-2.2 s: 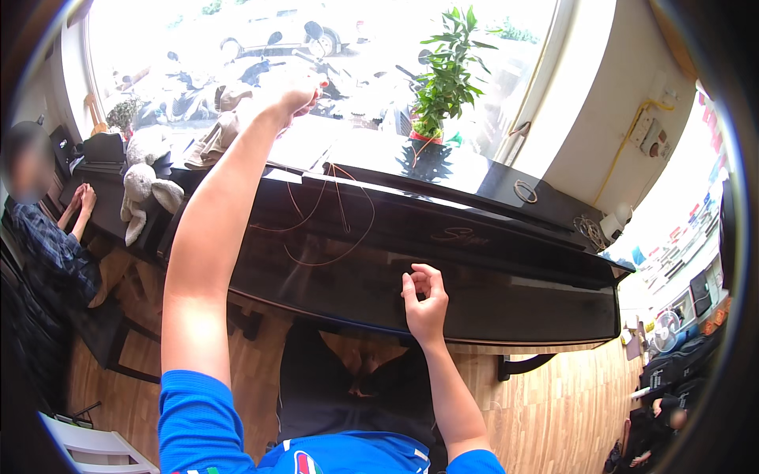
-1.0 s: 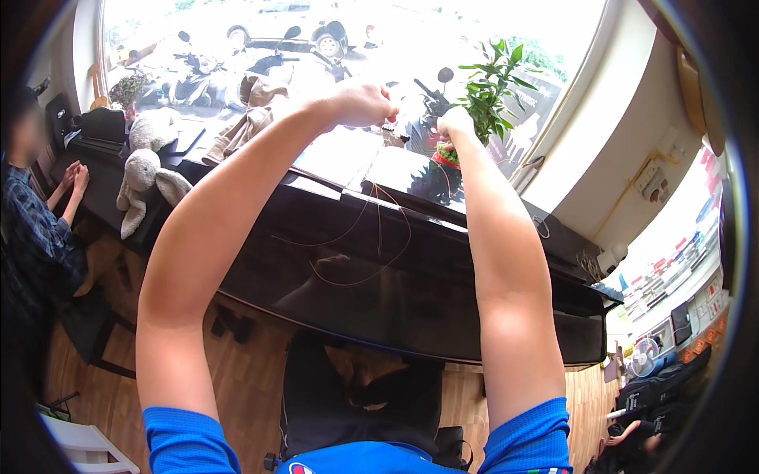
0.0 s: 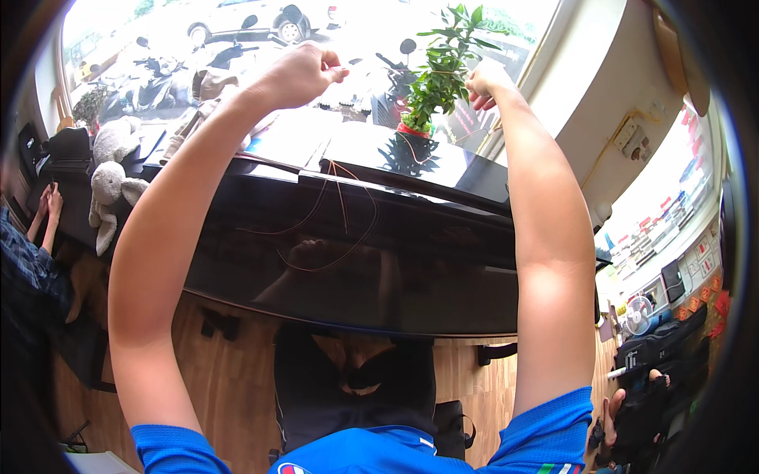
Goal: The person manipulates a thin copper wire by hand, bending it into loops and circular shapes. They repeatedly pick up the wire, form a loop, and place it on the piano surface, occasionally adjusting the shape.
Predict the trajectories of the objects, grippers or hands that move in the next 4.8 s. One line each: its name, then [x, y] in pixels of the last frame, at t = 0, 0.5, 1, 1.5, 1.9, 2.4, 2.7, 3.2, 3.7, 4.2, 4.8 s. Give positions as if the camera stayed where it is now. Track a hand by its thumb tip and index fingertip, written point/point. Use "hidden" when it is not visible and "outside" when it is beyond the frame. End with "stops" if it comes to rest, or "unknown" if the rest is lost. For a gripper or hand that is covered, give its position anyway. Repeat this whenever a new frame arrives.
thin copper wire: [439, 71] [450, 70] [433, 110] [448, 108] [501, 67] [584, 244] [429, 241] [406, 250] [410, 341] [411, 327] [435, 289]
left hand: [348, 70]/[338, 78] [367, 41]/[354, 48] outside/[300, 3] [297, 7]/[287, 15] outside [172, 205]/[192, 217] [354, 354]/[358, 358] [314, 391]/[308, 394] [413, 344]/[404, 335] [368, 342]/[372, 307] [402, 296]/[403, 299]
right hand: [467, 83]/[468, 89] [467, 83]/[464, 87] [443, 130]/[444, 134] [463, 120]/[465, 127] [517, 68]/[510, 77] [589, 161]/[563, 165] [471, 286]/[451, 293] [467, 304]/[450, 315] [410, 345]/[406, 352] [433, 329]/[426, 344] [455, 293]/[450, 305]

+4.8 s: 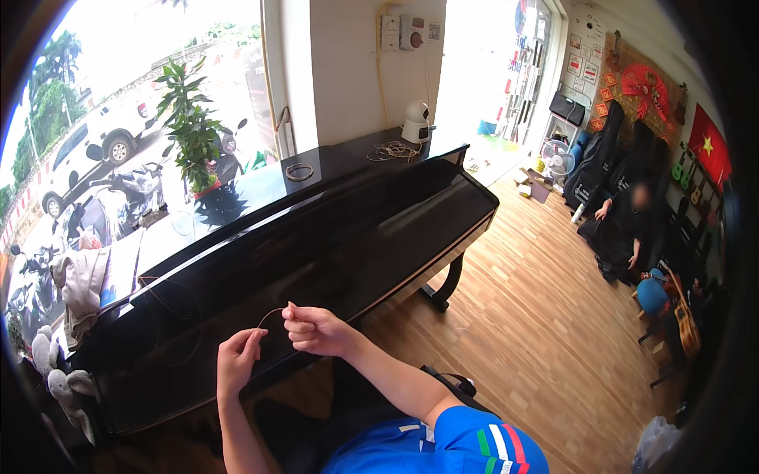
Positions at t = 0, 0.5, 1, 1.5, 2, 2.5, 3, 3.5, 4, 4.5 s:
thin copper wire: [276, 310] [275, 321] [269, 350] [251, 325] [254, 309] [262, 308] [266, 300] [255, 293] [283, 306] [288, 320]
left hand: [259, 334]/[266, 334] [279, 346]/[281, 338] [266, 357]/[263, 347] [241, 314]/[251, 328] [240, 303]/[255, 303] [244, 304]/[258, 302] [247, 303]/[257, 301] [269, 317]/[277, 324] [281, 324]/[283, 319] [283, 326]/[280, 319]
right hand: [293, 302]/[291, 317] [277, 303]/[264, 306] [272, 355]/[278, 364] [259, 314]/[252, 328] [270, 300]/[254, 307] [272, 292]/[261, 303] [281, 282]/[266, 288] [254, 314]/[249, 308] [286, 317]/[283, 317] [299, 330]/[297, 329]

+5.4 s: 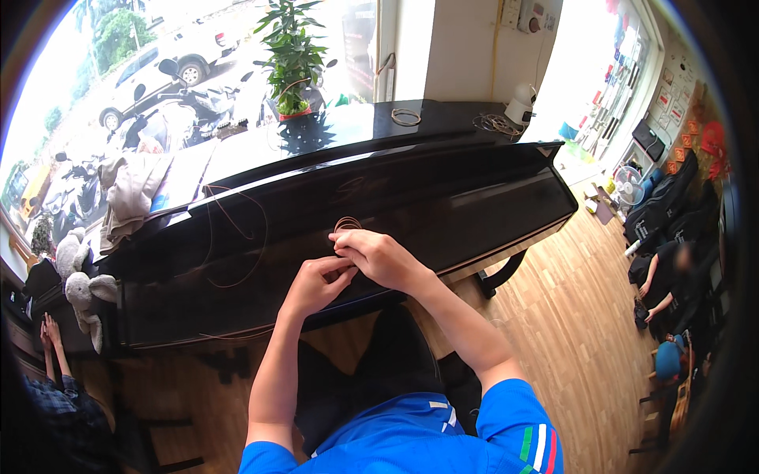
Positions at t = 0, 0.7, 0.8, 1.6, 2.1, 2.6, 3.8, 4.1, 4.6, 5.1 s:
thin copper wire: [347, 231] [351, 258] [352, 256] [338, 252] [340, 265] [336, 268] [335, 252] [338, 252] [348, 247] [352, 252]
left hand: [352, 273]/[354, 265] [339, 253]/[343, 242] [337, 252]/[341, 242] [317, 240]/[327, 230] [331, 249]/[330, 236] [327, 250]/[332, 258] [322, 244]/[330, 252] [325, 247]/[334, 254] [330, 242]/[344, 250] [339, 253]/[347, 264]
right hand: [345, 249]/[339, 243] [363, 258]/[358, 264] [363, 254]/[358, 261] [356, 238]/[347, 244] [346, 251]/[341, 256] [341, 253]/[336, 257] [362, 223]/[345, 236] [359, 226]/[343, 240] [361, 231]/[349, 231] [365, 229]/[353, 245]

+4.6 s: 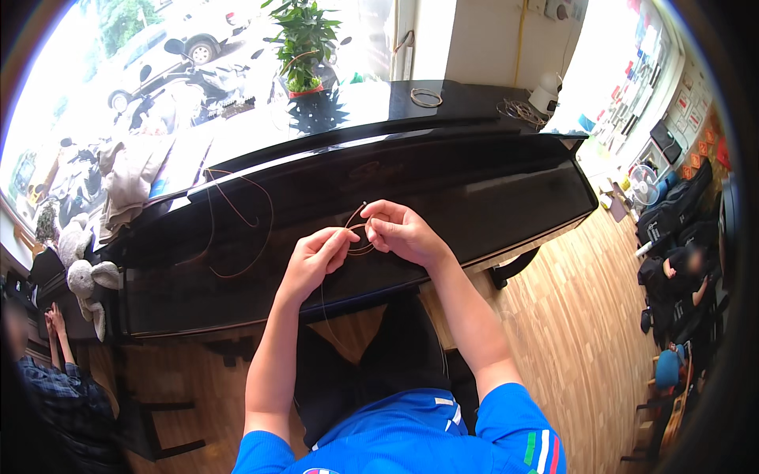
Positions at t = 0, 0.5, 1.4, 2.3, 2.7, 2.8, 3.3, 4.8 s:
thin copper wire: [359, 237] [364, 242] [350, 238] [350, 245] [347, 236] [345, 235] [354, 227] [352, 213]
left hand: [341, 231]/[355, 239] [350, 244]/[357, 255] [332, 231]/[344, 235] [333, 233]/[346, 239] [332, 232]/[344, 236] [330, 231]/[341, 234] [337, 243]/[340, 227] [320, 213]/[341, 209]
right hand: [374, 220]/[362, 219] [379, 218]/[366, 235] [369, 221]/[359, 208] [361, 240]/[351, 231] [355, 225]/[349, 213] [356, 226]/[348, 216] [371, 214]/[363, 213] [369, 208]/[361, 209]

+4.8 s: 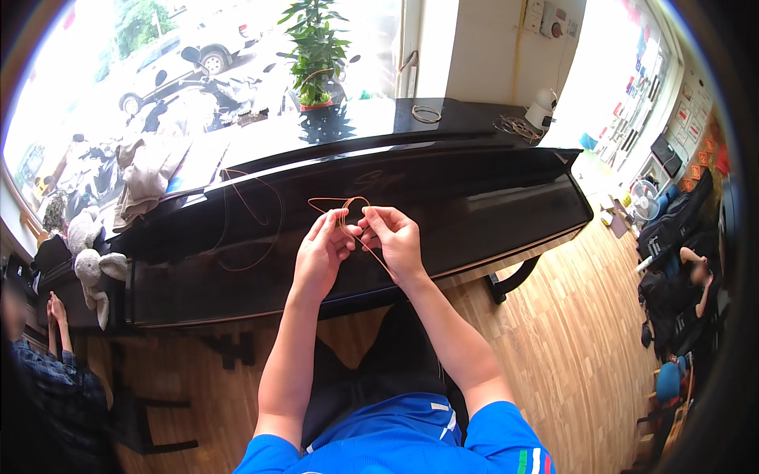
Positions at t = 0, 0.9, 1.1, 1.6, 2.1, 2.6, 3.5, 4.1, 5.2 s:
thin copper wire: [356, 216] [360, 204] [360, 205] [366, 183] [340, 207] [337, 219] [356, 237] [352, 234] [343, 239]
left hand: [326, 214]/[345, 212] [367, 276]/[366, 248] [370, 286]/[375, 274] [335, 237]/[333, 226] [321, 208]/[338, 211] [316, 222]/[334, 221] [338, 227]/[353, 235] [339, 223]/[348, 225] [333, 230]/[341, 231]
right hand: [371, 211]/[364, 213] [377, 201]/[372, 201] [377, 200]/[372, 201] [385, 192]/[376, 197] [374, 208]/[369, 209] [427, 230]/[412, 224] [366, 247]/[358, 233] [383, 212]/[373, 205] [354, 243]/[347, 227]

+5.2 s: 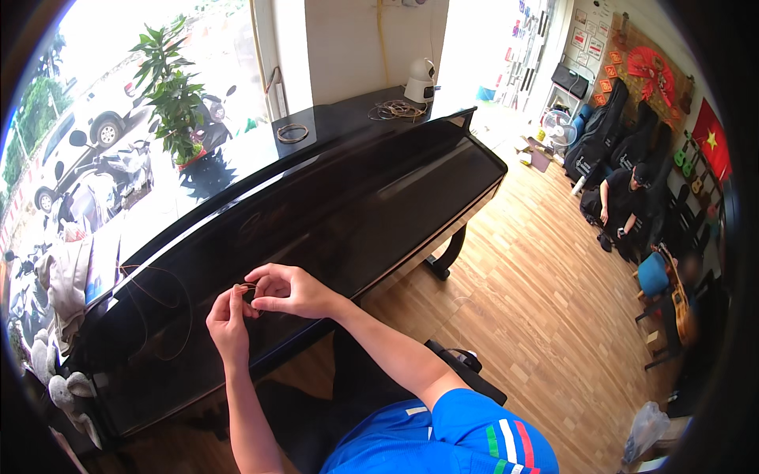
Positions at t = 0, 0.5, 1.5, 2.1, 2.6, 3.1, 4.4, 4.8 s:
thin copper wire: [249, 296] [249, 297] [258, 307] [251, 300] [263, 288] [262, 293] [264, 306] [265, 305]
left hand: [236, 290]/[246, 287] [234, 288]/[243, 287] [232, 290]/[250, 285] [221, 290]/[234, 278] [254, 293]/[249, 281] stops
right hand: [259, 298]/[248, 283] [273, 252]/[269, 249] [270, 295]/[261, 293] [256, 291]/[252, 280] [269, 275]/[263, 262] [267, 278]/[261, 269] [268, 294]/[265, 290] [267, 291]/[266, 287]

